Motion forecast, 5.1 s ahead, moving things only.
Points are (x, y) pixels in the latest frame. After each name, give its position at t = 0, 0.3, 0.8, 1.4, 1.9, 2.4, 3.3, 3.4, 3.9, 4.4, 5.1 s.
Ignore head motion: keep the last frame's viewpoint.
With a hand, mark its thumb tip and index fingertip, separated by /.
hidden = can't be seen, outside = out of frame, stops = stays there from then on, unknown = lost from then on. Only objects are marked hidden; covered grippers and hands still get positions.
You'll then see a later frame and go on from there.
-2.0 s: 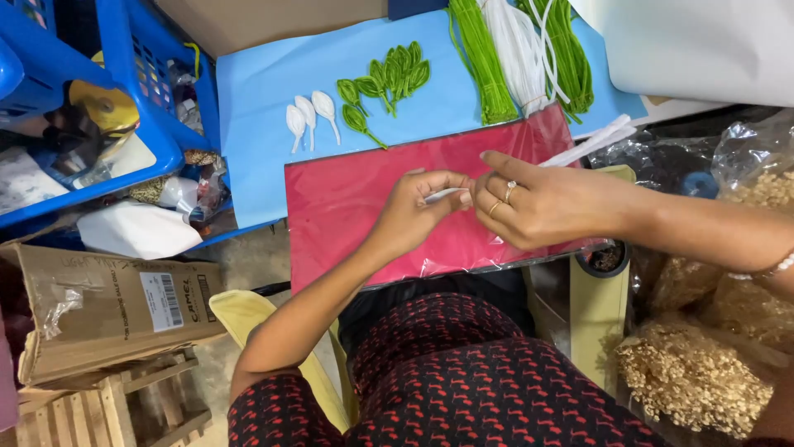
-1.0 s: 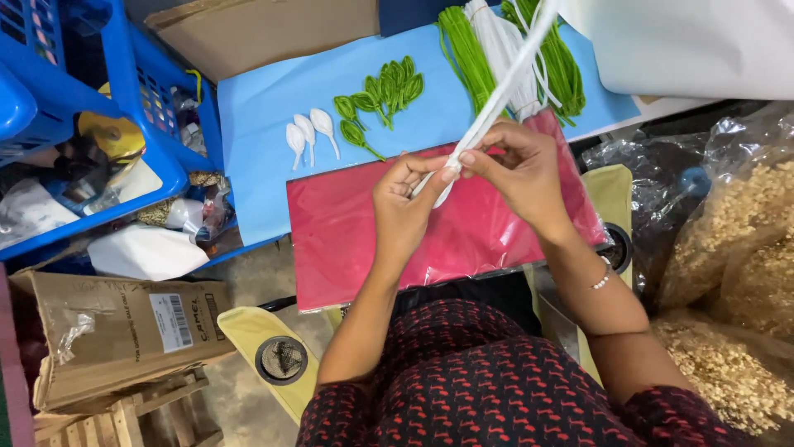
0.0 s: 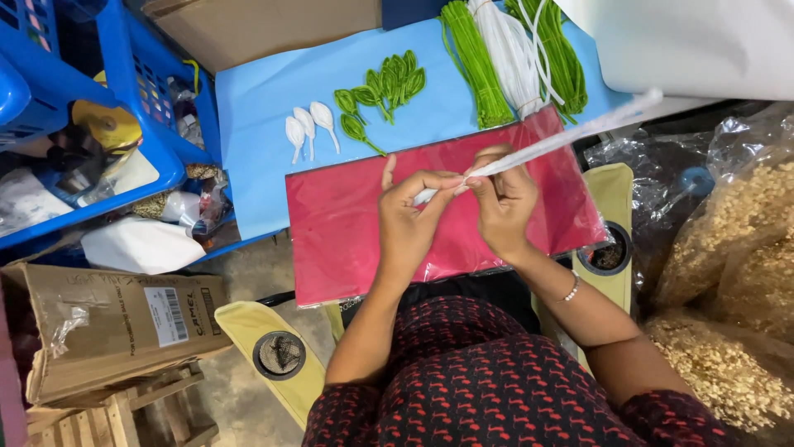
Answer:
white pipe cleaner bundle: (464, 180) (457, 180) (458, 187) (441, 180) (454, 225) (458, 250) (451, 166) (452, 162) (446, 172) (437, 169) (436, 221)
left hand: (463, 187)/(459, 184) (458, 188)/(454, 179) (459, 194)/(455, 179) (436, 194)/(437, 181) (453, 224)/(458, 223) (459, 250)/(466, 250) (451, 170)/(443, 162) (454, 163)/(444, 158) (427, 180)/(431, 181) (432, 172)/(434, 172) (438, 219)/(440, 222)
right hand: (467, 173)/(467, 173) (462, 172)/(460, 174) (464, 180)/(463, 185) (450, 183)/(451, 185) (464, 233)/(472, 221) (473, 263)/(470, 255) (463, 170)/(455, 167) (462, 162)/(458, 161) (452, 170)/(451, 174) (450, 164)/(452, 160) (455, 222)/(455, 214)

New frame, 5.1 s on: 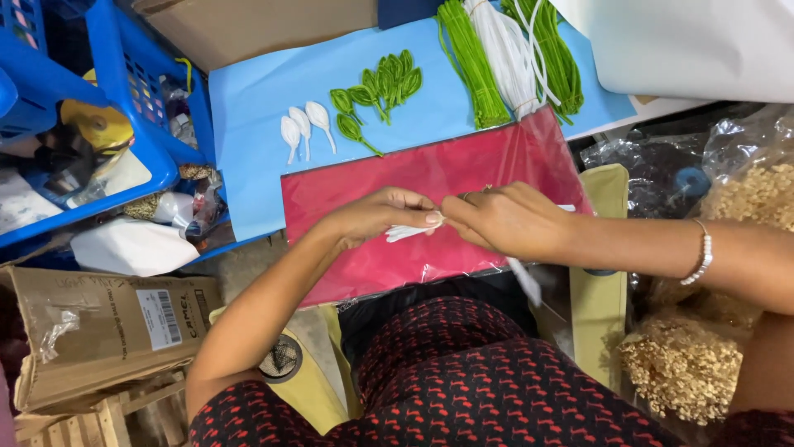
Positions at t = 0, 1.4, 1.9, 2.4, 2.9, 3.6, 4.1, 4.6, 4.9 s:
white pipe cleaner bundle: (437, 221) (435, 168) (441, 178) (440, 166) (443, 169) (452, 165) (475, 189) (464, 175) (472, 178)
left hand: (438, 219)/(440, 222) (427, 175)/(431, 162) (437, 188)/(438, 177) (438, 174)/(436, 163) (439, 181)/(445, 151) (449, 166)/(445, 152) (492, 202)/(479, 179) (484, 188)/(466, 166) (490, 205)/(475, 167)
right hand: (456, 222)/(456, 214) (460, 148)/(437, 159) (447, 180)/(442, 176) (449, 161)/(448, 171) (454, 169)/(456, 164) (530, 174)/(517, 137) (499, 170)/(509, 136) (485, 172)/(496, 144) (485, 163)/(496, 145)

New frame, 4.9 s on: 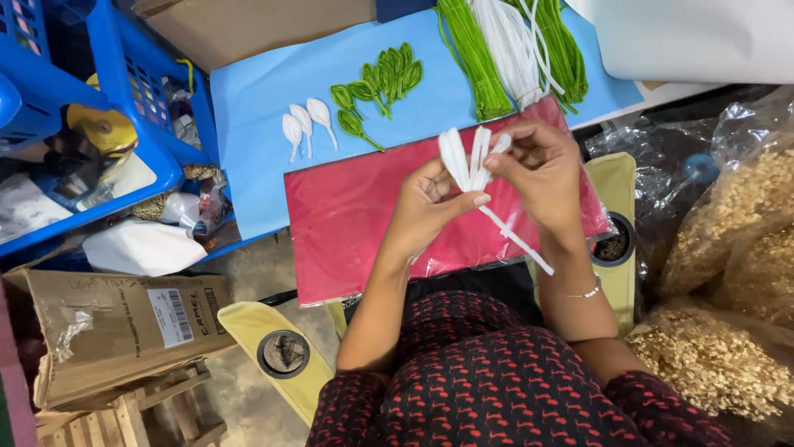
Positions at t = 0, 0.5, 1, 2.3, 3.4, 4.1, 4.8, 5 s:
white pipe cleaner bundle: (471, 171) (460, 172) (475, 186) (472, 176) (447, 164) (463, 174) (437, 173) (438, 172)
left hand: (490, 199)/(475, 160) (479, 190)/(466, 166) (492, 212)/(487, 188) (478, 187)/(471, 170) (448, 175)/(452, 167) (471, 180)/(470, 167) (443, 180)/(440, 163) (451, 176)/(447, 158)
right hand: (484, 156)/(496, 137) (483, 150)/(495, 144) (490, 195)/(495, 186) (500, 134)/(510, 129) (480, 147)/(475, 132) (500, 150)/(507, 141) (483, 111)/(477, 102) (472, 138)/(469, 110)

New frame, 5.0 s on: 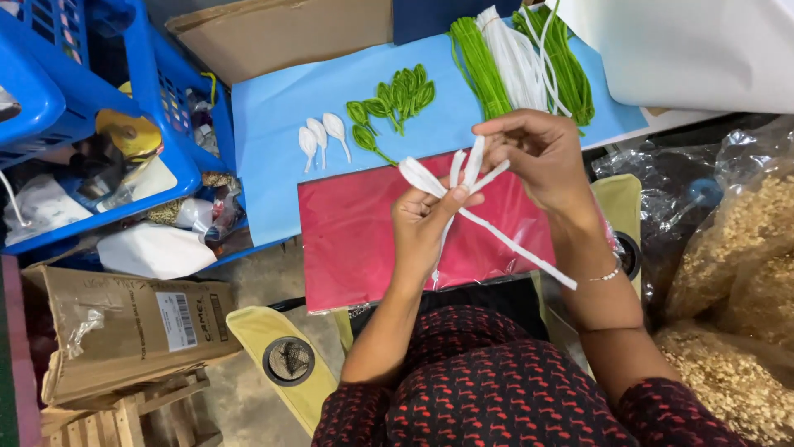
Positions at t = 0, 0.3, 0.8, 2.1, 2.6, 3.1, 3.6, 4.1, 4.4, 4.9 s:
left hand: (465, 189)/(461, 172) (466, 184)/(461, 164) (468, 190)/(471, 181) (478, 187)/(482, 200) (468, 180)/(470, 207) (450, 169)/(448, 154) (449, 164)/(452, 156) (459, 180)/(453, 149) (468, 183)/(470, 183) (475, 190)/(482, 170)
right hand: (487, 153)/(484, 127) (468, 141)/(479, 130) (468, 145)/(476, 150) (476, 160)/(473, 151) (475, 159)/(472, 141) (479, 152)/(479, 131) (478, 150)/(474, 128) (478, 144)/(472, 123) (472, 153)/(466, 132) (476, 156)/(476, 140)

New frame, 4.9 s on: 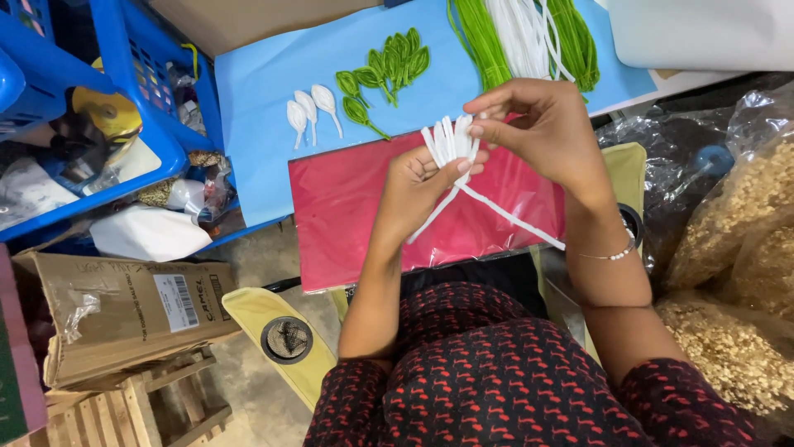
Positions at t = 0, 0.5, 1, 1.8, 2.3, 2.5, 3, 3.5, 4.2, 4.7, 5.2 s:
white pipe cleaner bundle: (455, 154) (455, 156) (459, 160) (462, 165) (460, 165) (459, 162) (462, 153) (476, 138) (447, 153) (448, 158) (459, 149)
left hand: (468, 163)/(476, 141) (466, 165)/(476, 144) (478, 166)/(479, 159) (480, 160)/(469, 181) (477, 179)/(469, 181) (468, 173)/(461, 174) (466, 177)/(463, 167) (380, 144)/(377, 111) (415, 161)/(401, 154) (431, 159)/(414, 144) (435, 164)/(435, 146)
right hand: (469, 126)/(468, 108) (466, 136)/(460, 97) (460, 144)/(462, 120) (462, 147)/(454, 127) (459, 149)/(447, 129) (456, 140)/(450, 130) (468, 127)/(460, 120) (489, 104)/(488, 103) (486, 151)/(493, 146) (488, 162)/(493, 161) (483, 132)/(490, 118)

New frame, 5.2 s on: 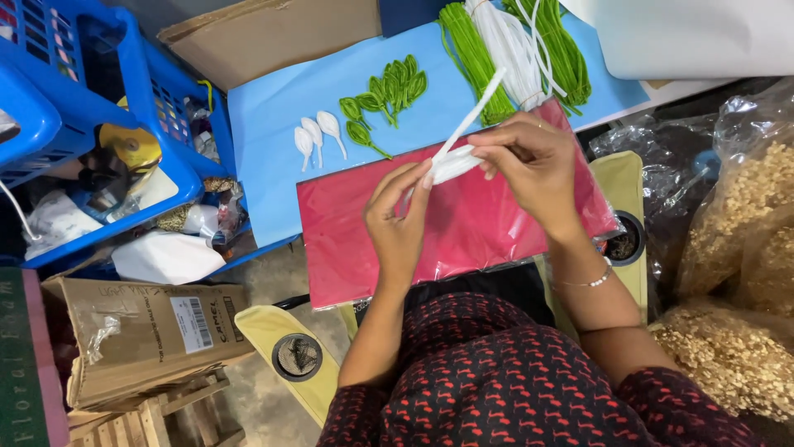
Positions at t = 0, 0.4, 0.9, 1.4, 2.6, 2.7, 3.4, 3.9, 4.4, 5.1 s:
white pipe cleaner bundle: (452, 164) (452, 170) (455, 170) (447, 173) (441, 184) (439, 183) (432, 180) (434, 186) (398, 156) (445, 199)
left hand: (431, 179)/(429, 162) (439, 170)/(441, 157) (450, 178)/(451, 151) (466, 188)/(464, 166) (455, 208)/(465, 191) (453, 202)/(465, 185) (444, 203)/(456, 181) (446, 200)/(457, 179) (425, 176)/(409, 134) (452, 236)/(464, 200)
right hand: (473, 147)/(479, 134) (461, 150)/(464, 136) (463, 150)/(459, 135) (438, 151)/(456, 153) (435, 170)/(439, 166) (434, 170)/(441, 166) (444, 175)/(430, 143) (429, 170)/(437, 169) (440, 210)/(441, 204) (479, 156)/(477, 158)

